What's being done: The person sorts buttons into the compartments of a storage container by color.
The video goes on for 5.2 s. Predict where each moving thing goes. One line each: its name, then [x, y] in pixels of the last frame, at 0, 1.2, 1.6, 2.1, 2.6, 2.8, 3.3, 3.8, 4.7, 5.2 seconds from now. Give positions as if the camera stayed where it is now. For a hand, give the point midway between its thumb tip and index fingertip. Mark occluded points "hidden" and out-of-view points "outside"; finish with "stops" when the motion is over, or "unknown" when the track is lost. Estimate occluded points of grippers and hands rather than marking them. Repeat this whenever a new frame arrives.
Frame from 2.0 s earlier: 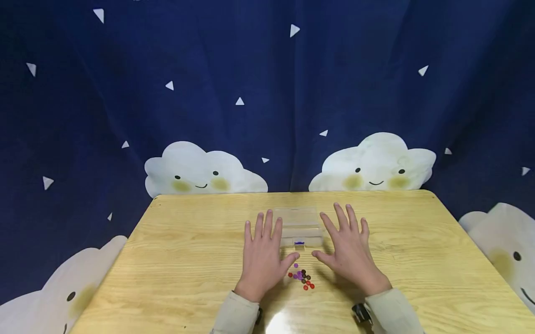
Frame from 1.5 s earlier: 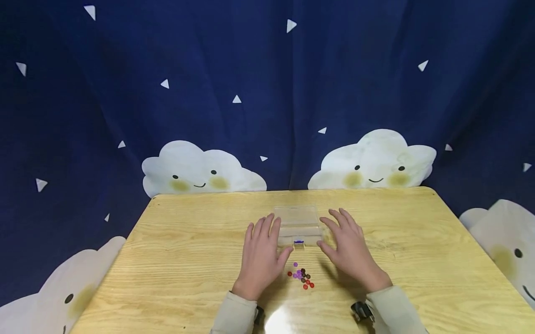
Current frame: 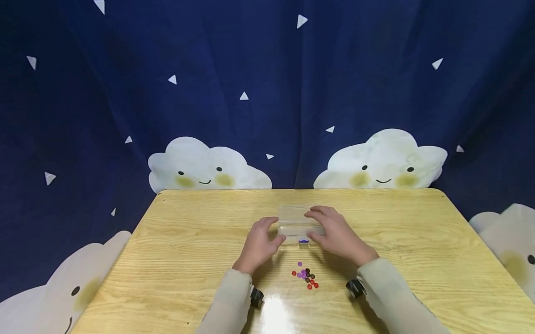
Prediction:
right hand: [309, 224] [300, 223] [299, 223] [299, 225] [299, 225] [300, 225] [306, 229] [317, 246] [316, 270] [320, 279]

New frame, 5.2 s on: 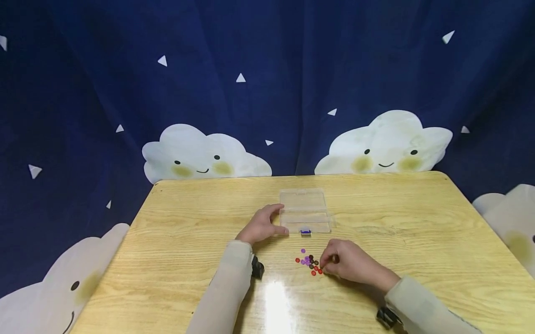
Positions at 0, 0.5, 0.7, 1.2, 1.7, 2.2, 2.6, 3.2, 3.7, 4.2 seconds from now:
small red button: [320, 272] [320, 272] [320, 271] [320, 270] [320, 269] [320, 269] [320, 269] [321, 263] [323, 248] [328, 235]
right hand: [324, 268] [323, 270] [321, 271] [321, 270] [322, 271] [323, 272] [323, 271] [323, 261] [327, 250] [331, 236]

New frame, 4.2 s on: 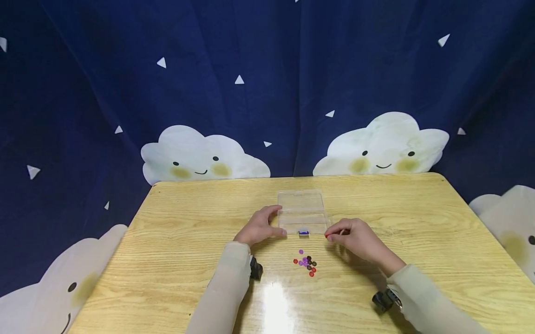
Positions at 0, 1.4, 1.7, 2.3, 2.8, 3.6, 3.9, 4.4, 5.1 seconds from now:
small red button: [326, 236] [321, 219] [321, 218] [316, 214] [305, 211] [294, 219] [294, 220] stops
right hand: [329, 237] [323, 220] [322, 218] [317, 214] [307, 210] [297, 218] stops

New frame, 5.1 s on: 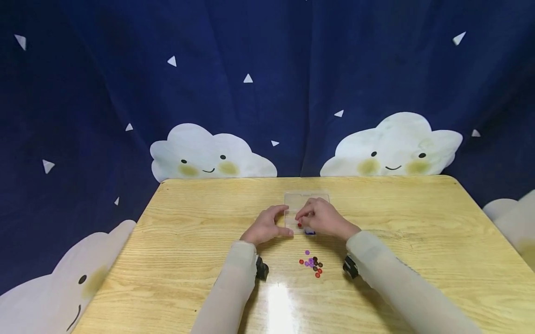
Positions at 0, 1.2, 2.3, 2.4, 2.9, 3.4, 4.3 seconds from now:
right hand: [301, 220] [309, 256] [302, 261] stops

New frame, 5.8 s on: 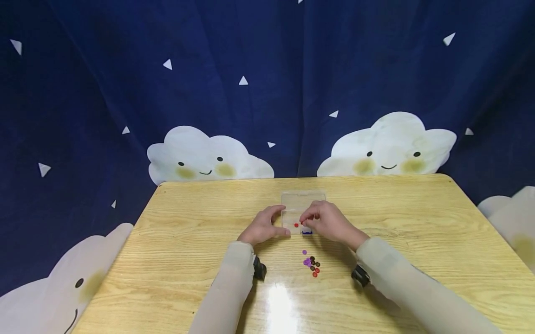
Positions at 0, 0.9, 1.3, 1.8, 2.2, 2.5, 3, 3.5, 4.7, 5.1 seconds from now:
small red button: [303, 223] [295, 222] [293, 222] [292, 223] stops
right hand: [304, 222] [297, 222] [295, 223] [295, 223] [295, 224] [295, 225] [295, 224] [295, 223] [309, 240] [318, 259]

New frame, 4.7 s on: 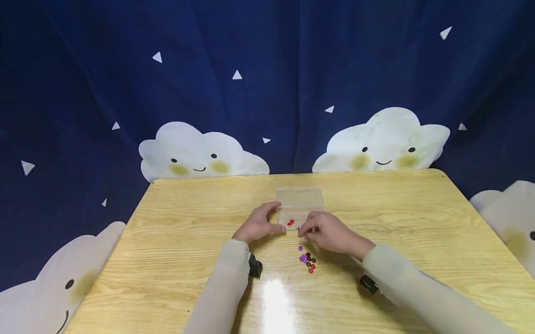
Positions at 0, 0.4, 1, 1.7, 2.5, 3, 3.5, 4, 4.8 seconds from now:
small red button: [313, 266] [313, 266] [313, 266] [313, 267] [314, 267] [314, 267] [315, 266] [314, 264] [312, 226]
right hand: [305, 237] [314, 256] [314, 264] [315, 264] [315, 266] [316, 266] [318, 267] [313, 264] [313, 224]

